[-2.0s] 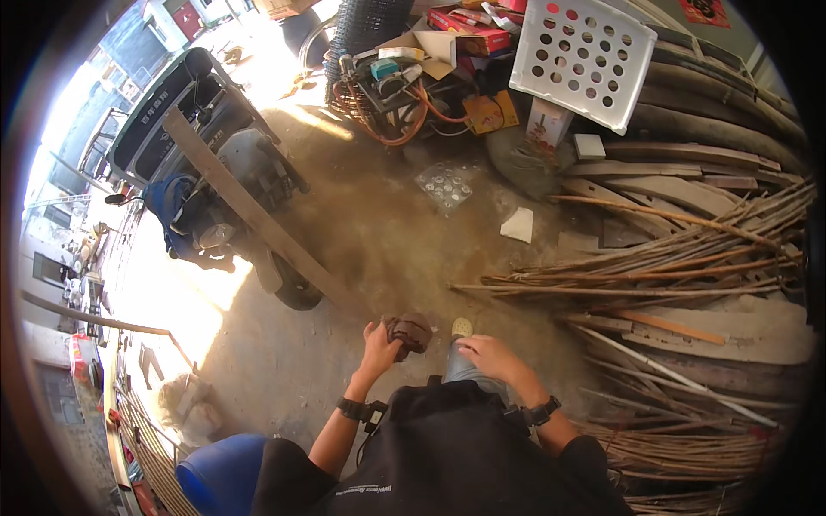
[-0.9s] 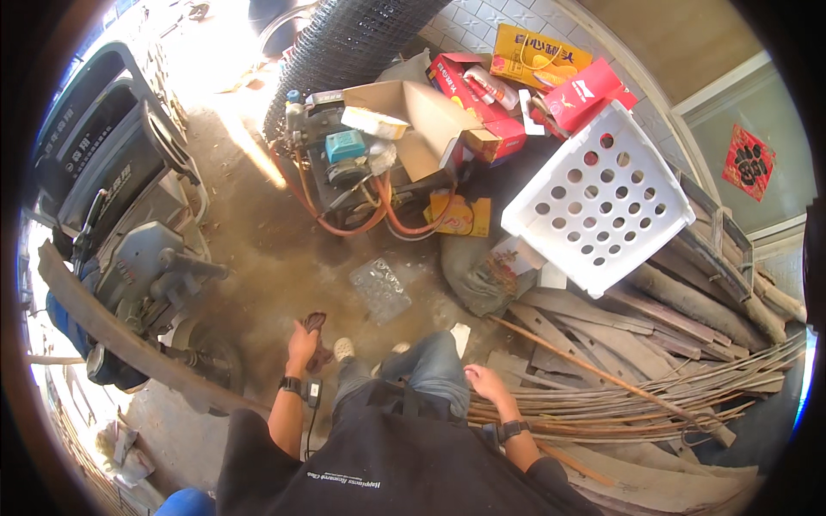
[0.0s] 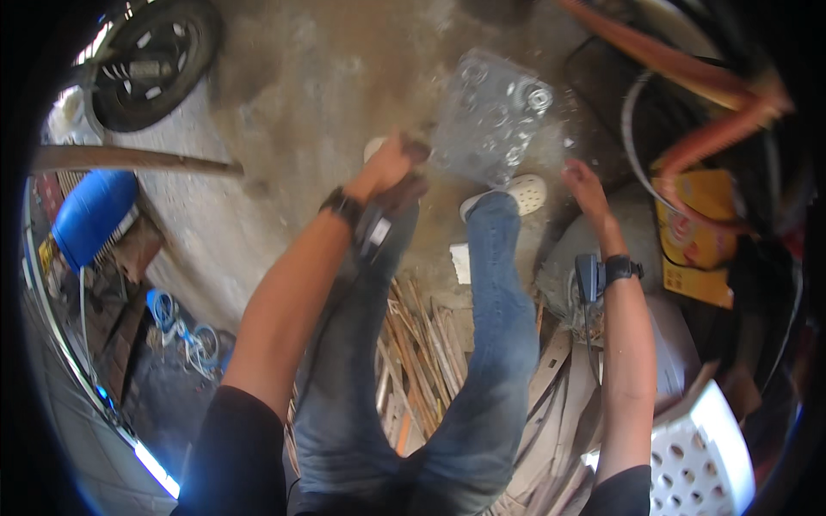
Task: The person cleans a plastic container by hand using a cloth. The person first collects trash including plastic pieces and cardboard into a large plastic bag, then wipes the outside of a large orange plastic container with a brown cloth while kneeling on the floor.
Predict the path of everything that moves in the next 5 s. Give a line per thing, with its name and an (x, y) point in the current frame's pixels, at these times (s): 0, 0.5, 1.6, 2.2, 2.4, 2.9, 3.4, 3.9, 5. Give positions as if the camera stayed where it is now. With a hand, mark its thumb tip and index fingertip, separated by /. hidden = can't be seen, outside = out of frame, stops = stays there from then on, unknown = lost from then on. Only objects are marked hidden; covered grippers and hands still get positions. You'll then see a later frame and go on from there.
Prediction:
brown cloth: (408, 174) (429, 165) hidden hidden hidden hidden hidden hidden hidden
clear plastic egg tray: (490, 119) (497, 131) outside outside hidden hidden hidden hidden hidden
left hand: (414, 157)/(409, 130) (427, 155)/(430, 131) unknown
right hand: (559, 173)/(564, 165) (503, 155)/(529, 152) outside outside unknown

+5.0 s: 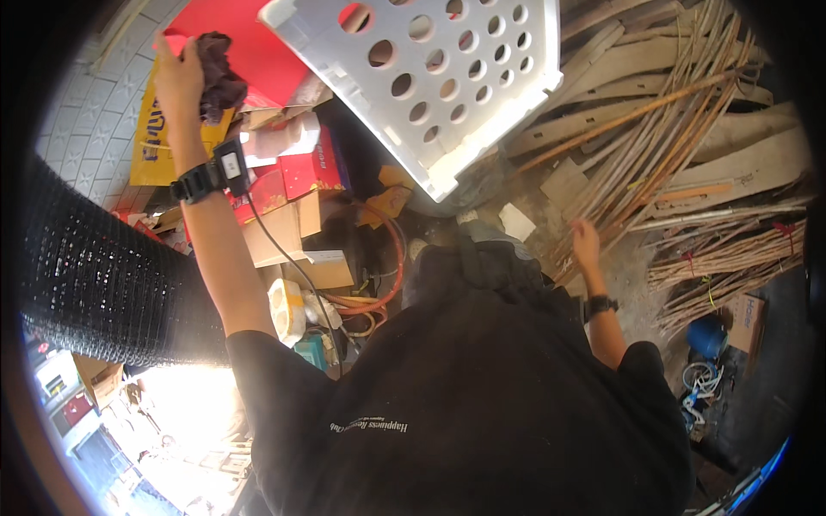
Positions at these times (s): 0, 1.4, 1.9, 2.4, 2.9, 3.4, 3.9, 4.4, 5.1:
brown cloth: (219, 77) (516, 270) (509, 256) (515, 253) (501, 270) (417, 284) (444, 286) (487, 289) (443, 352)
red paper gift bag: (245, 45) hidden hidden hidden hidden hidden hidden hidden (251, 67)
flat white foam piece: (516, 222) (516, 222) (513, 224) (516, 226) (527, 240) (515, 244) (495, 224) (542, 246) (423, 261)
clear rectangular plastic container: hidden (401, 266) (401, 266) (401, 266) (401, 266) (398, 263) (446, 266) (526, 272) (406, 328)
left hand: (197, 37)/(166, 36) (524, 252)/(516, 255) (512, 245)/(505, 247) (515, 240)/(508, 238) (492, 251)/(491, 256) (415, 270)/(409, 271) (469, 275)/(466, 273) (514, 295)/(511, 287) (421, 339)/(413, 338)
right hand: (575, 229)/(573, 227) (549, 267)/(547, 258) (522, 235)/(530, 221) (530, 240)/(536, 231) (535, 254)/(537, 251) (529, 254)/(531, 251) (511, 242)/(513, 236) (559, 254)/(556, 249) (458, 267)/(435, 241)

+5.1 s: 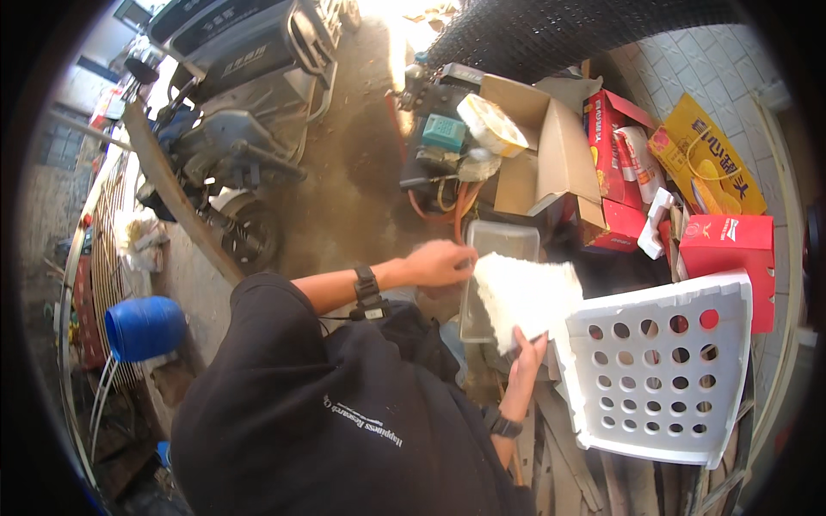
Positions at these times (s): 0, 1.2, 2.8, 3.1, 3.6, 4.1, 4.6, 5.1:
brown cloth: (444, 286) (362, 428) (216, 438) (201, 428) (135, 324) (117, 277) (121, 238) (123, 223)
flat white foam piece: (527, 297) (478, 120) hidden hidden hidden hidden hidden hidden
clear rectangular plastic container: (497, 264) (318, 414) (174, 333) (151, 317) (143, 256) (125, 207) (123, 176) (133, 148)
left hand: (471, 271)/(472, 263) (335, 431)/(337, 433) (206, 438)/(211, 436) (192, 430)/(199, 429) (130, 320)/(132, 321) (112, 273)/(117, 273) (114, 237)/(119, 242) (126, 222)/(127, 227)
right hand: (514, 327)/(536, 313) (495, 124)/(497, 108) (179, 319)/(182, 317) (154, 305)/(157, 302) (141, 249)/(143, 248) (123, 201)/(126, 200) (118, 173)/(121, 171) (124, 143)/(127, 141)

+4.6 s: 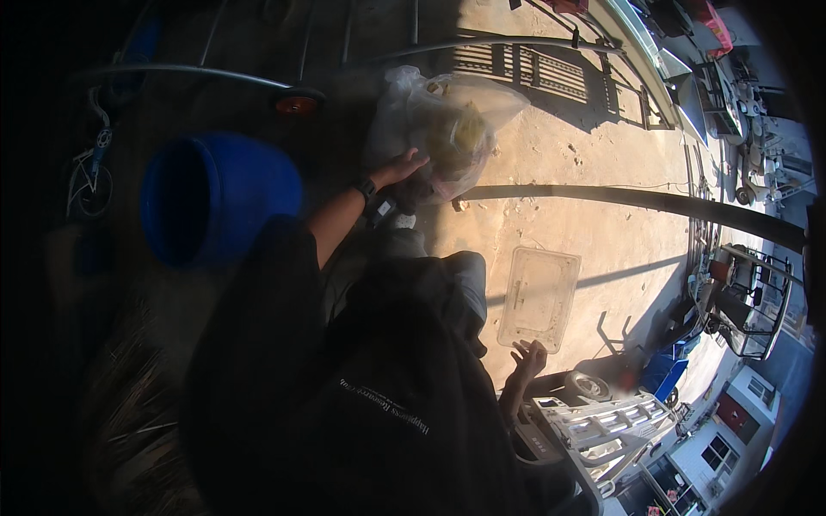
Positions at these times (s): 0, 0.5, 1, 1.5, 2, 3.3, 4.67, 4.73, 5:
brown cloth: (410, 191) (451, 190) (486, 191) (515, 255) (514, 262) (513, 285) (347, 508) (338, 509) (310, 514)
clear rectangular plastic container: (539, 299) (599, 265) (553, 124) (504, 168) (515, 207) hidden hidden hidden hidden
translucent plastic trash bag: (458, 135) (442, 125) (451, 135) (464, 174) (462, 185) (440, 213) (334, 441) (330, 444) (307, 452)
left hand: (424, 158)/(413, 149) (478, 123)/(466, 114) (481, 170)/(477, 172) (519, 244)/(515, 246) (512, 247)/(511, 254) (500, 285)/(501, 285) outside outside outside
right hand: (535, 341)/(534, 339) (614, 295)/(611, 298) (594, 128)/(595, 115) (533, 149)/(522, 138) (530, 184)/(513, 180) (476, 197)/(482, 197) (291, 481)/(295, 478) (279, 480)/(283, 478) (260, 479)/(262, 474)

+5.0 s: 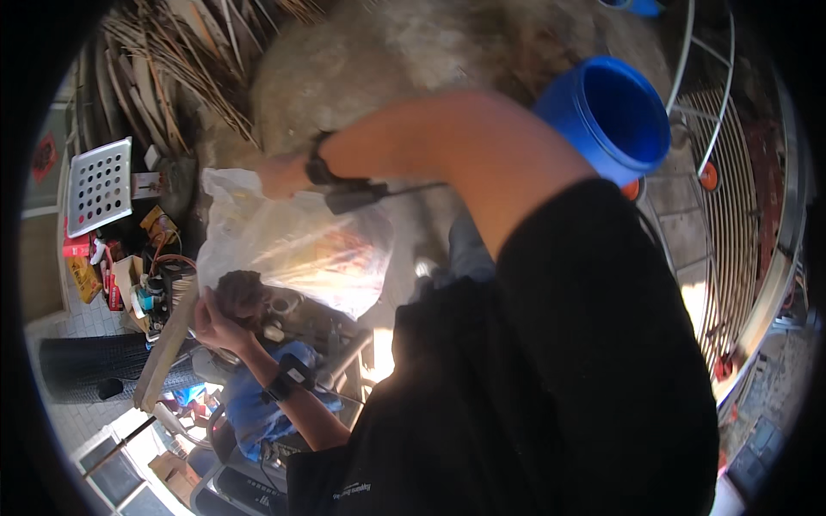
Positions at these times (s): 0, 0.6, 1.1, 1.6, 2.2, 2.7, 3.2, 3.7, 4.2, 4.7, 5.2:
brown cloth: (241, 297) (222, 116) (159, 114) (182, 133) (148, 148) (129, 217) (141, 226) (170, 226) (166, 217) (177, 218) (175, 223)
flat white foam piece: hidden hidden (132, 294) (132, 294) (132, 294) (132, 294) (132, 294) (132, 294) (132, 296) (134, 311) (126, 314)
translucent plastic trash bag: (299, 245) (248, 112) (164, 85) (153, 80) (122, 144) (118, 219) (143, 256) (171, 265) (176, 260) stops
foam block with yellow tape: hidden (136, 303) (136, 303) (136, 303) (136, 303) (136, 303) (136, 303) (136, 303) (136, 303) (131, 311) (116, 318)
left hand: (204, 288)/(210, 287) (205, 112)/(209, 117) (140, 120)/(153, 122) (162, 132)/(173, 145) (129, 173)/(143, 152) (121, 231)/(127, 220) (141, 244)/(143, 236) (174, 242)/(172, 235) (170, 232)/(170, 226) (183, 232)/(183, 225) (178, 237)/(182, 230)
right hand: (277, 187)/(285, 188) (279, 96)/(284, 106) (181, 40)/(181, 44) (137, 48)/(136, 52) (110, 121)/(113, 119) (109, 189)/(111, 185) (138, 233)/(141, 228) (147, 257)/(149, 258) (141, 287)/(134, 300) (133, 299)/(127, 305) (119, 307)/(114, 309)

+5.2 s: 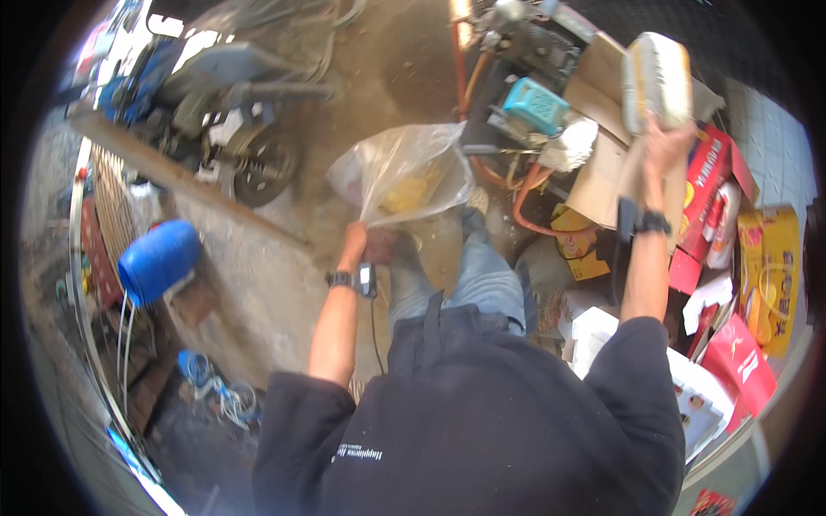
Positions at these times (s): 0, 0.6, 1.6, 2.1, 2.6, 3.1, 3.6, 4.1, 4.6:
brown cloth: (379, 245) (368, 259) (255, 335) (266, 332) (279, 340) (271, 333) (289, 305) (288, 321) (306, 301)
flat white foam piece: (638, 88) (431, 188) (379, 146) (385, 149) (353, 148) (323, 133) hidden hidden hidden
translucent plastic trash bag: (403, 175) (386, 180) (325, 194) (338, 206) (327, 220) (310, 208) (322, 235) (327, 234) (344, 219)
foam block with yellow tape: (662, 83) (385, 220) (319, 192) (324, 196) (308, 201) (274, 183) (321, 208) (328, 173) (344, 192)
long dirty white foam chunk: (569, 144) (569, 144) (566, 134) (588, 150) (588, 119) (376, 258) (248, 263) (257, 228) (305, 234)
left hand: (365, 221)/(368, 228) (350, 231)/(355, 235) (205, 306)/(219, 291) (218, 315)/(245, 289) (228, 324)/(252, 296) (224, 311)/(244, 315) (250, 279)/(261, 298) (244, 297)/(262, 314) (244, 275)/(265, 281)
right hand: (647, 113)/(680, 119) (422, 227)/(406, 196) (562, 142)/(556, 151) (603, 175)/(591, 168) (566, 213)/(583, 193) (468, 226)/(444, 208) (307, 201)/(229, 211) (241, 190)/(203, 170) (323, 238)/(317, 207)

